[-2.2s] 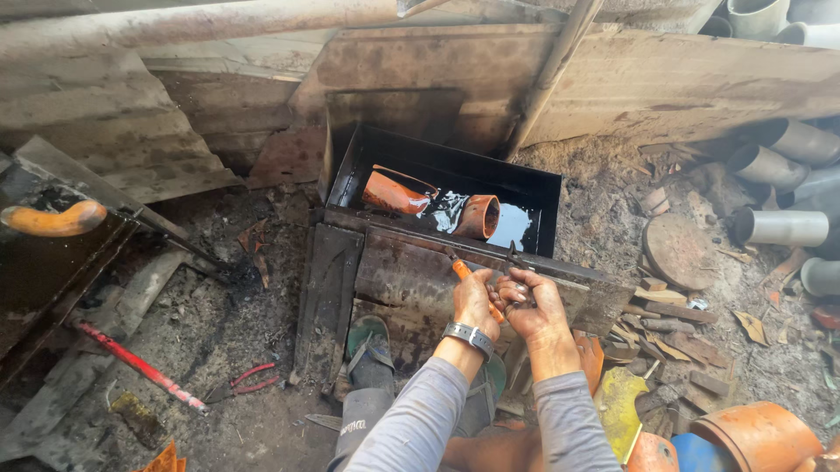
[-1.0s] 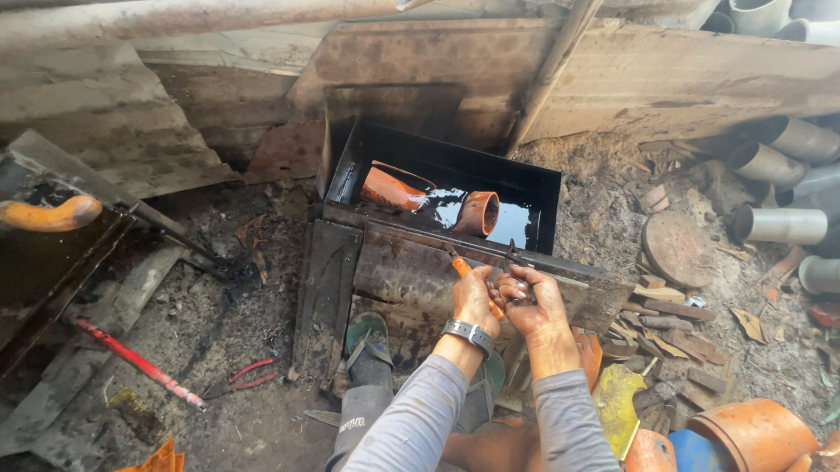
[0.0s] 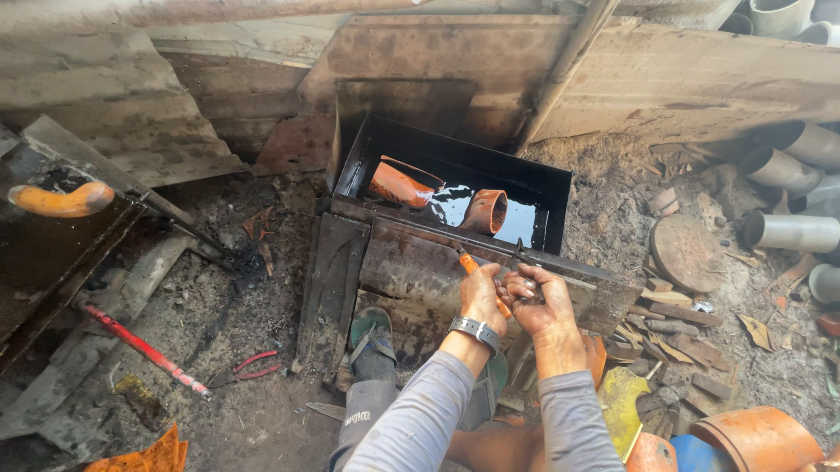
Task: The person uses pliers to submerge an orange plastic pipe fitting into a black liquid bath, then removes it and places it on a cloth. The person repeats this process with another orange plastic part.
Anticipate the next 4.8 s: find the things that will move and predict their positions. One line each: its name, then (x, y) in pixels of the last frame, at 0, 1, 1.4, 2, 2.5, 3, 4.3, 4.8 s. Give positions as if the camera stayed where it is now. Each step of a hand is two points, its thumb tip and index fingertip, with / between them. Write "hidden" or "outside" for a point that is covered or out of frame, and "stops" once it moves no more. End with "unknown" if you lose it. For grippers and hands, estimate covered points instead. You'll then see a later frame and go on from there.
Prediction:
dark metal tongs: (522, 261) (516, 264) (513, 263) (512, 262) (513, 262) (513, 263) (507, 264) (506, 264)

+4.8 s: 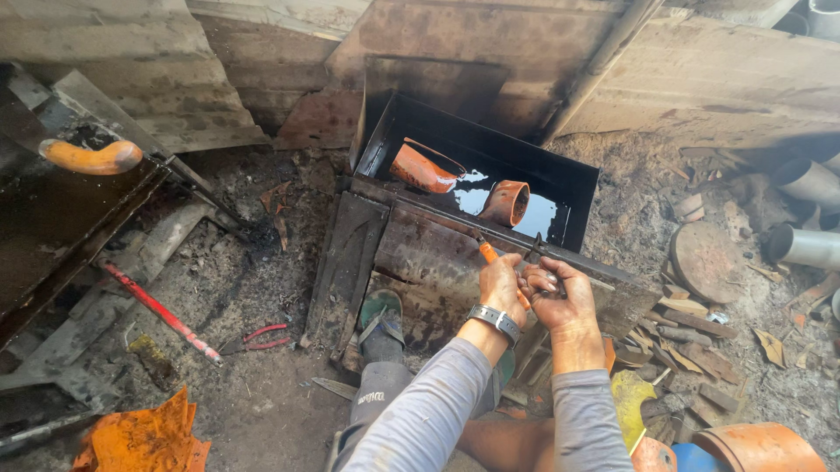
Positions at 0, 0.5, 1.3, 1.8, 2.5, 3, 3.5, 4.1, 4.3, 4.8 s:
orange-handled pliers: (495, 261) (493, 260) (465, 249) (544, 157) (528, 280) stops
dark metal tongs: (533, 256) (533, 254) hidden hidden (575, 208) (559, 209) (566, 224) (549, 183) (540, 187) (527, 196)
split orange plastic pipe fitting: (459, 185) (459, 185) (459, 185) (459, 185) (459, 185) (475, 184) (476, 176) (467, 182) (468, 187) (454, 183)
left hand: (516, 255)/(511, 264) (514, 254)/(510, 262) (497, 279)/(495, 281) (511, 268)/(506, 272) (550, 279)/(550, 283) (558, 280)/(552, 284) stops
right hand: (549, 257)/(546, 263) (546, 257)/(542, 262) (498, 251)/(503, 255) (522, 254)/(524, 259) (578, 223)/(570, 227) (564, 223)/(558, 226) (600, 259)/(593, 248) (566, 208)/(565, 203) (560, 201)/(559, 198) (555, 217)/(555, 213)

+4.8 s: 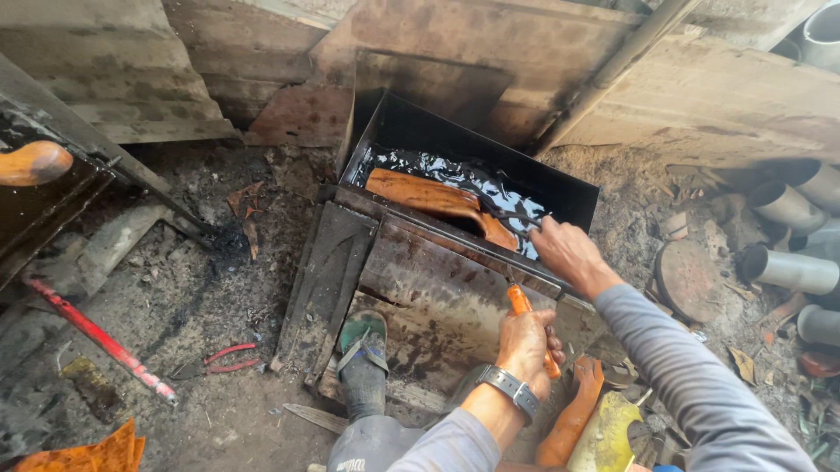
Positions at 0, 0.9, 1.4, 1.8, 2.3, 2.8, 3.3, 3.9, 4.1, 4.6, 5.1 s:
orange-handled pliers: (524, 309) (519, 309) (514, 306) (511, 306) (501, 295) (492, 294) (495, 295) (480, 298) (481, 292) (506, 284) (512, 290)
dark metal tongs: (514, 216) (486, 211) (494, 193) (490, 182) (486, 210) (481, 210) (475, 216) (510, 292) (532, 272) (540, 267) (539, 273)
left hand: (551, 313)/(545, 317) (547, 312)/(540, 316) (542, 309)/(536, 315) (538, 308)/(535, 312) (527, 296)/(520, 296) (519, 294)/(512, 297) (521, 292)/(515, 297) (504, 283)/(497, 299) (502, 280)/(499, 290) (532, 286)/(522, 289) (548, 296)/(534, 300)
right hand: (543, 241)/(543, 236) (504, 232)/(504, 233) (505, 211)/(508, 211) (504, 204)/(504, 205) (506, 229)/(507, 227) (502, 233)/(502, 232) (495, 240)/(496, 238) (516, 295)/(514, 287) (514, 302)/(513, 295) (527, 310)/(521, 310) (528, 312)/(518, 301)

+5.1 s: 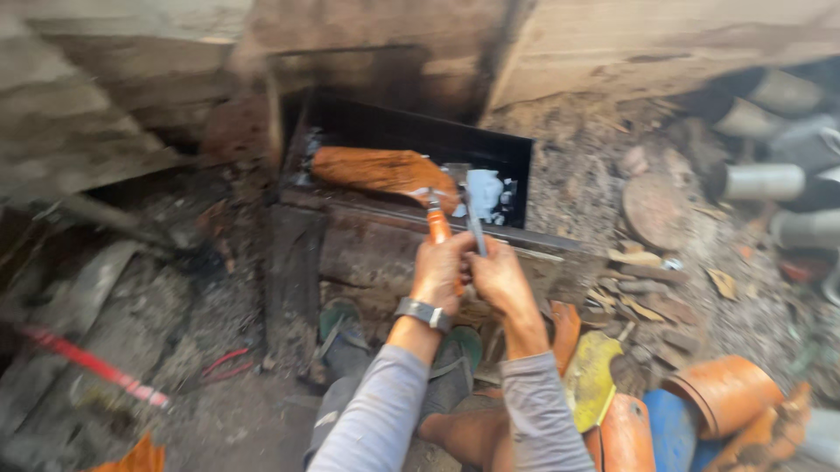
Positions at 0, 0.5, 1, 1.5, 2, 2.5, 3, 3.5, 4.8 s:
orange-handled pliers: (441, 236) (442, 231) (439, 230) (438, 226) (438, 227) (437, 229) (437, 231) (434, 233) (410, 240)
dark metal tongs: (471, 216) (467, 213) (460, 211) (455, 210) (456, 210) (458, 211) (458, 214) (458, 211) (430, 182)
left hand: (474, 234)/(463, 241) (470, 236)/(458, 236) (466, 234)/(452, 232) (465, 235)/(451, 233) (464, 234)/(450, 232) (465, 236)/(452, 232) (465, 236)/(453, 231) (464, 234)/(450, 238) (431, 230)/(425, 234)
right hand: (468, 254)/(457, 247) (467, 256)/(462, 249) (465, 255)/(457, 252) (455, 249)/(452, 250) (458, 250)/(453, 249) (459, 251)/(454, 250) (461, 257)/(454, 248) (464, 251)/(455, 248) (441, 197)/(424, 179)

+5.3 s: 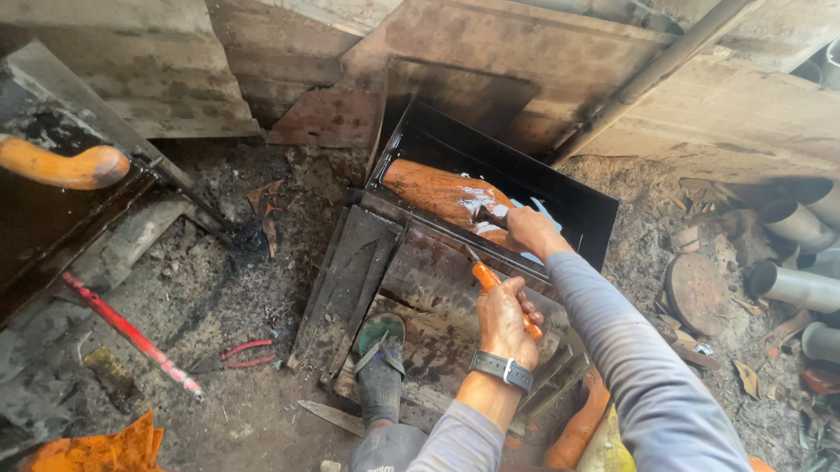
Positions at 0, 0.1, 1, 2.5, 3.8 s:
dark metal tongs: (500, 220) (497, 220) (486, 219) (526, 208) (515, 204)
right hand: (515, 235)/(511, 229) (513, 232)/(512, 229) (499, 225)/(498, 226) (539, 219)/(534, 216) (527, 219)/(528, 217)

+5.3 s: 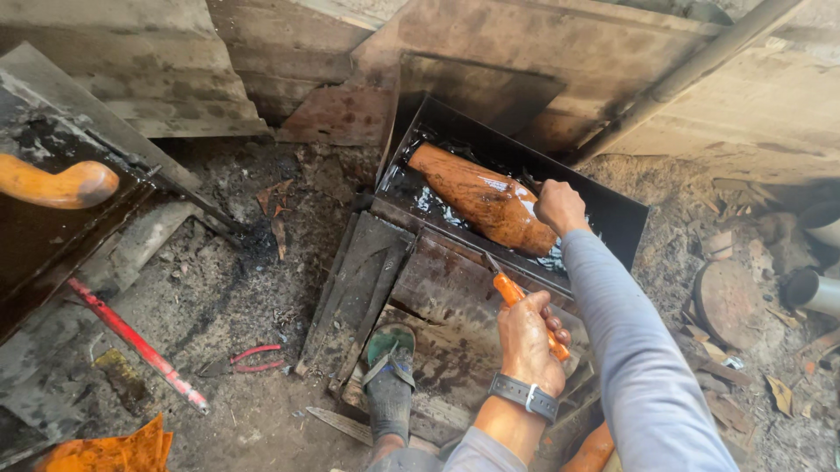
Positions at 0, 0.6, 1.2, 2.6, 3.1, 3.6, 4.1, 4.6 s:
orange-handled pliers: (517, 299) (511, 298) (516, 299) (514, 298) (510, 298) (505, 298) (503, 299) (485, 294)
dark metal tongs: (535, 187) (551, 215) (536, 250) (555, 244) (546, 246) (501, 230) (493, 215) (577, 242)
split orange plastic pipe fitting: (483, 198) (479, 209) (468, 219) (484, 211) (492, 206) (491, 213) stops
left hand: (545, 298)/(534, 299) (539, 295)/(529, 299) (542, 296)/(533, 300) (539, 297)/(532, 300) (535, 294)/(527, 299) (530, 294)/(523, 299) (529, 296)/(521, 301) (507, 285)/(502, 293)
right hand: (545, 197)/(546, 192) (565, 230)/(542, 212) (570, 279)/(541, 250) (568, 260)/(561, 259) (560, 259)/(557, 249) (514, 242)/(502, 232) (507, 229)/(507, 228) (597, 260)/(570, 240)

